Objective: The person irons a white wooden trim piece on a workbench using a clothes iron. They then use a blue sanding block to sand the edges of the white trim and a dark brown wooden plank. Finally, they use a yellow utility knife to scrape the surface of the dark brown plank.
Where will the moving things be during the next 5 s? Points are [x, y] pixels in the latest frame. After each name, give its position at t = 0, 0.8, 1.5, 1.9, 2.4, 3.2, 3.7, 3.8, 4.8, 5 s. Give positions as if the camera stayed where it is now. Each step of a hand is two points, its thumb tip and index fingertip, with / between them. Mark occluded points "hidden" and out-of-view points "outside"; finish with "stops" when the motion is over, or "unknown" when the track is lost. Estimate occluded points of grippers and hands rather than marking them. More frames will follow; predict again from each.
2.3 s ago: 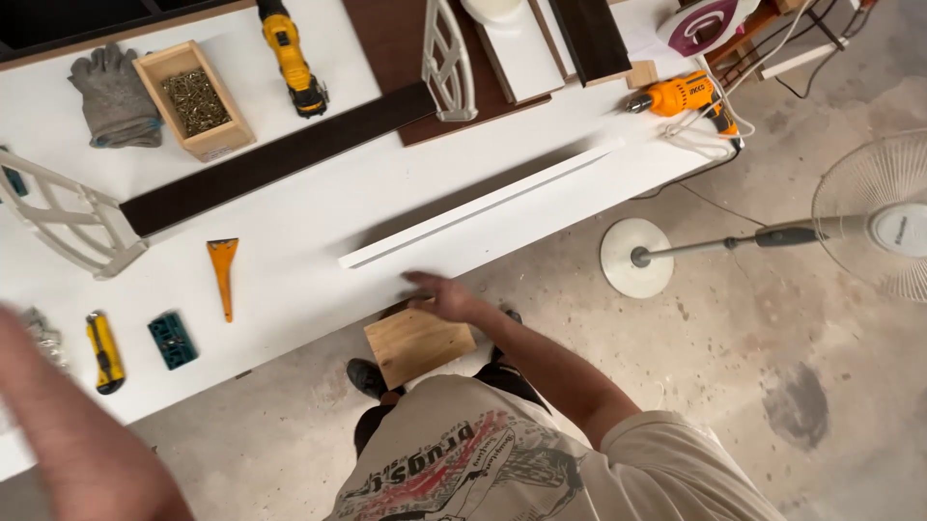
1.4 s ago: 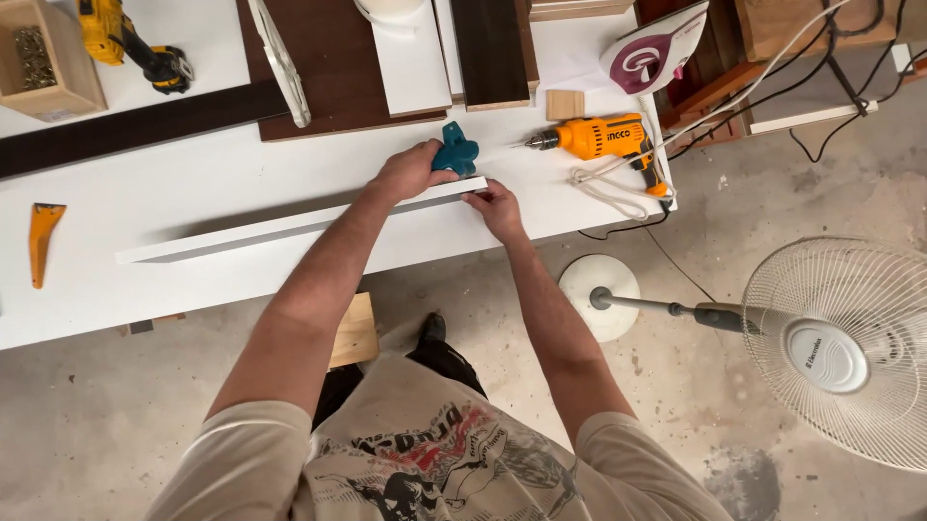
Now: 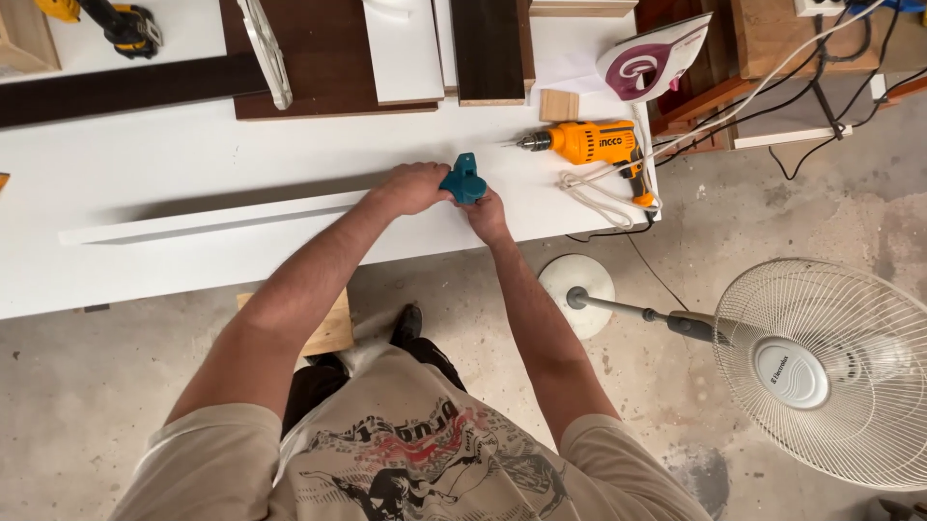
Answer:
dark brown plank with white edge trim: [268, 214] [270, 217] [274, 220] [258, 219] [258, 219] [266, 218] [292, 211] [298, 210] [279, 214] [269, 217]
teal end cutter with round knob: [463, 181] [468, 184] [506, 202] [369, 242] [144, 293] [7, 280] [35, 253] [37, 249] [24, 256] outside
left hand: [452, 194]/[447, 172] [452, 199]/[440, 180] [481, 213]/[484, 185] [376, 271]/[380, 238] [134, 281]/[182, 281] [76, 301]/[58, 259] [88, 280]/[58, 236] [85, 280]/[48, 230] [70, 250]/[73, 237] [9, 337]/[43, 307]
right hand: [454, 197]/[458, 198] [481, 177]/[474, 184] [536, 226]/[531, 197] [371, 281]/[380, 264] [194, 310]/[207, 287] [95, 284]/[81, 252] [120, 258]/[108, 222] [125, 254]/[119, 221] [90, 265]/[111, 226] [81, 255]/[111, 225]

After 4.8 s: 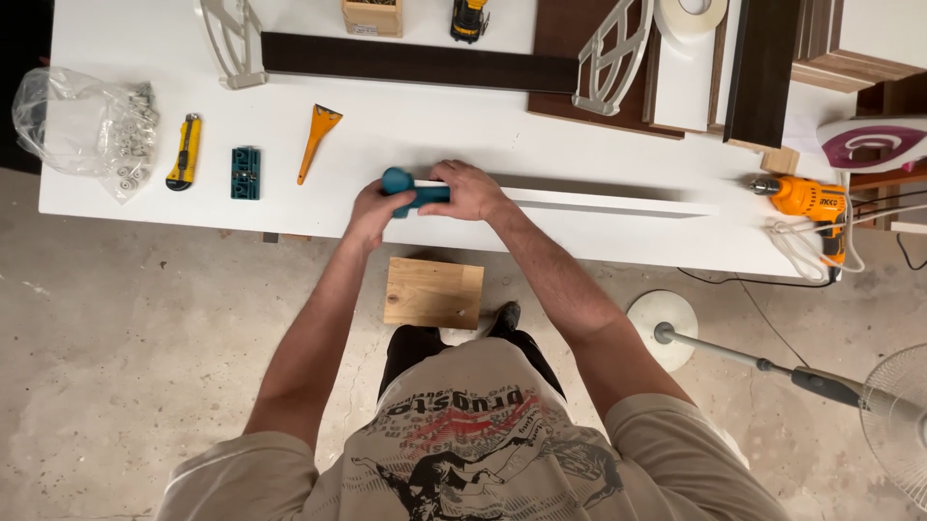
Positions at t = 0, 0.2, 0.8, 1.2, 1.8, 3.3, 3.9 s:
dark brown plank with white edge trim: [565, 201] [558, 201] [551, 193] [550, 189] [560, 198] [594, 214] [566, 202]
teal end cutter with round knob: [408, 191] [346, 267] [138, 30] [153, 20] [166, 27] stops
teal rectangular edge trimming block: [245, 174] [245, 174] [245, 174] [245, 174] [241, 161] [583, 251] [557, 240]
left hand: [417, 193]/[398, 181] [351, 254]/[355, 234] [132, 41]/[137, 56] [135, 22]/[136, 55] [258, 177]/[226, 170] [383, 274]/[367, 271] [492, 208]/[515, 190]
right hand: [422, 209]/[435, 180] [422, 200]/[436, 179] [423, 200]/[432, 176] [428, 195]/[435, 181] [436, 199]/[441, 183] [584, 235]/[564, 232] [556, 237]/[565, 226]

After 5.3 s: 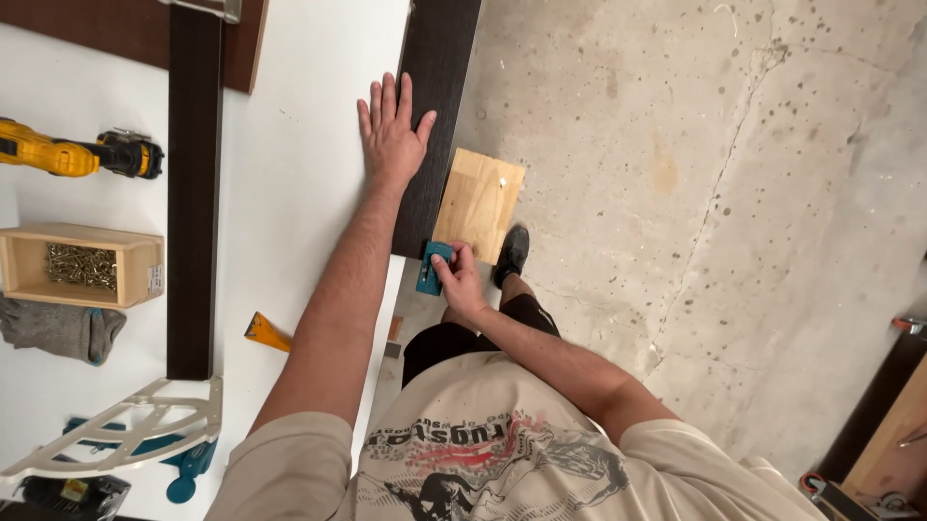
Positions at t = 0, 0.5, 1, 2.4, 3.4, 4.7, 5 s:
dark brown plank with white edge trim: [435, 94] [437, 68] [441, 22] [448, 32] [407, 74] [450, 14] [443, 36]
teal rectangular edge trimming block: [433, 268] [435, 253] [471, 87] [473, 145] hidden [469, 119] [465, 200]
left hand: [432, 113]/[404, 75] [430, 110]/[406, 76] [433, 114]/[410, 78] [436, 115]/[407, 73] [358, 125]/[350, 115] [430, 87]/[411, 49] [429, 73]/[412, 35]
right hand: [436, 257]/[442, 253] [432, 236]/[444, 229] [466, 67]/[475, 69] [479, 101]/[467, 118] [458, 133]/[442, 79] [448, 67]/[455, 79] [457, 181]/[457, 172]

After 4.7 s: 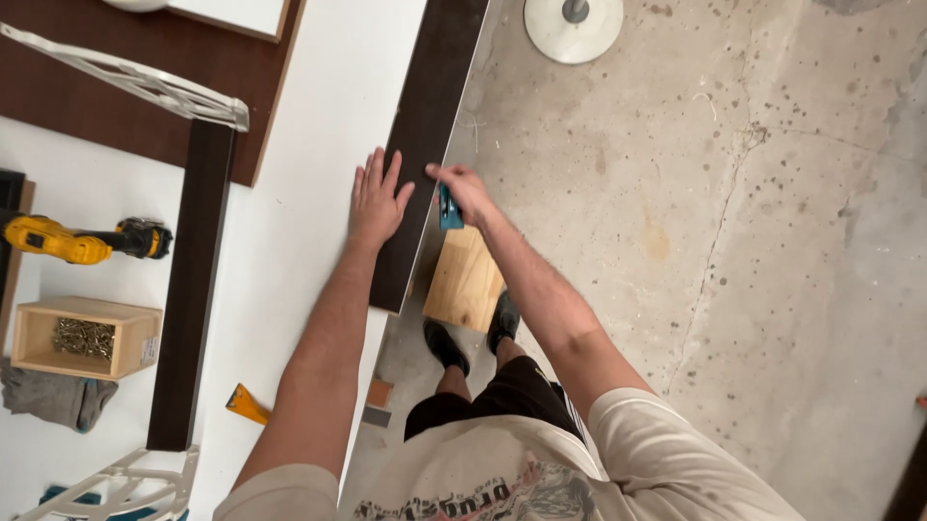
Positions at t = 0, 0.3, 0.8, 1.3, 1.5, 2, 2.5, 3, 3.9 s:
dark brown plank with white edge trim: [424, 130] [421, 145] [418, 154] [420, 133] [420, 129] [427, 107] [426, 107] [419, 100] [412, 102]
teal rectangular edge trimming block: [449, 207] [442, 279] [407, 299] [420, 243] [441, 184] [484, 24] outside [565, 99] [380, 271]
left hand: [412, 182]/[397, 151] [413, 170]/[398, 140] [413, 165]/[397, 135] [413, 165]/[401, 136] [415, 165]/[402, 137] [416, 167]/[405, 134] [418, 167]/[404, 134] [412, 147]/[398, 117] [423, 415]/[397, 399]
right hand: [430, 165]/[438, 172] [435, 264]/[436, 254] [410, 283]/[413, 275] [417, 226]/[425, 220] [435, 164]/[444, 160] [485, 2]/[489, 13] outside [557, 98]/[569, 69] [381, 275]/[360, 245]

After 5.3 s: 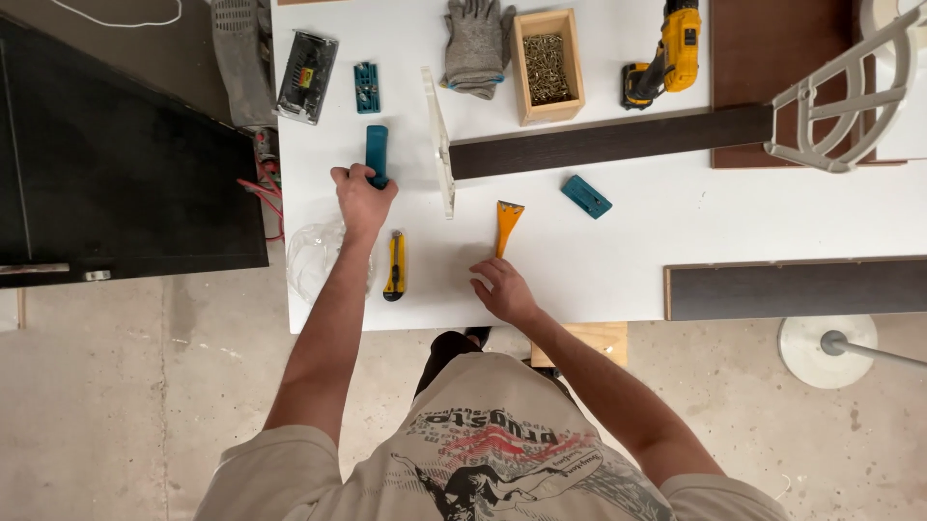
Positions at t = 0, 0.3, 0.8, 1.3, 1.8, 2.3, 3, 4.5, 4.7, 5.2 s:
dark brown plank with white edge trim: [818, 289] [818, 289] [818, 289] [818, 289] [811, 284] [796, 281] [800, 280] [827, 281] [834, 288] [821, 288]
black hand sander with handle: [306, 77] [306, 77] [287, 25] [624, 254] [677, 352] [768, 308] [785, 304] [838, 317] [781, 327] [879, 309]
left hand: [388, 186]/[368, 179] [355, 127]/[325, 118] [279, 45]/[285, 43] [606, 249]/[617, 255] [771, 279]/[796, 258] [786, 277]/[812, 261] [789, 271]/[811, 260] [784, 274]/[810, 260] [788, 277]/[806, 264] [855, 279]/[877, 249]
right hand: [474, 278]/[473, 273] [487, 279]/[500, 285] [535, 291]/[545, 306] [671, 269]/[648, 275] [713, 363]/[703, 365] [818, 324]/[790, 319] [810, 319]/[805, 318] [891, 333]/[863, 328] [832, 343]/[810, 335] outside/[899, 321]

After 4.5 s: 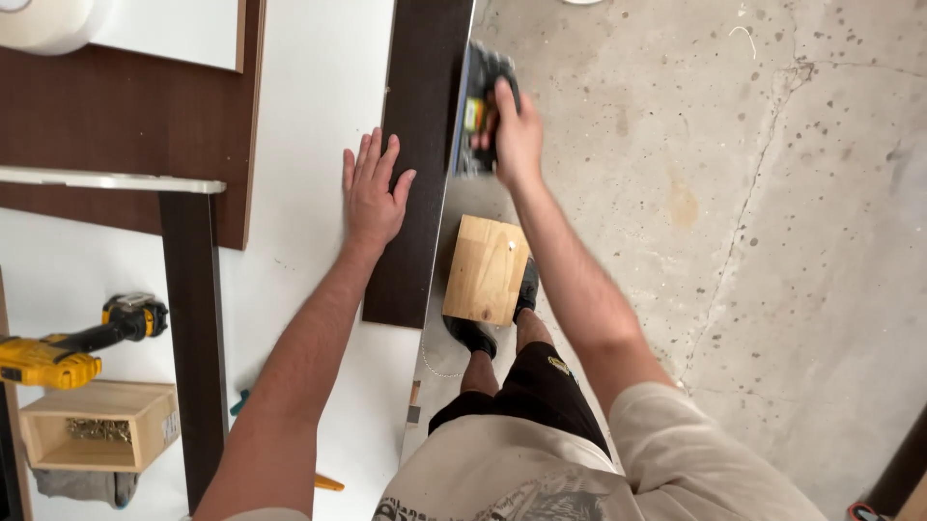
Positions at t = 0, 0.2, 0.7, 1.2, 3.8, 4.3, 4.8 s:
dark brown plank with white edge trim: [420, 137] [429, 138] [435, 132] [436, 122] hidden hidden hidden
black hand sander with handle: [481, 110] [482, 179] [495, 24] outside [436, 265] [379, 384] [324, 390]
left hand: [410, 169]/[396, 136] [410, 172]/[397, 147] [434, 76]/[400, 36] [434, 77]/[398, 36] unknown
right hand: [501, 83]/[492, 106] [501, 152]/[489, 167] outside/[507, 25] outside [443, 249]/[449, 247] [383, 399]/[392, 379] [365, 390]/[372, 385]

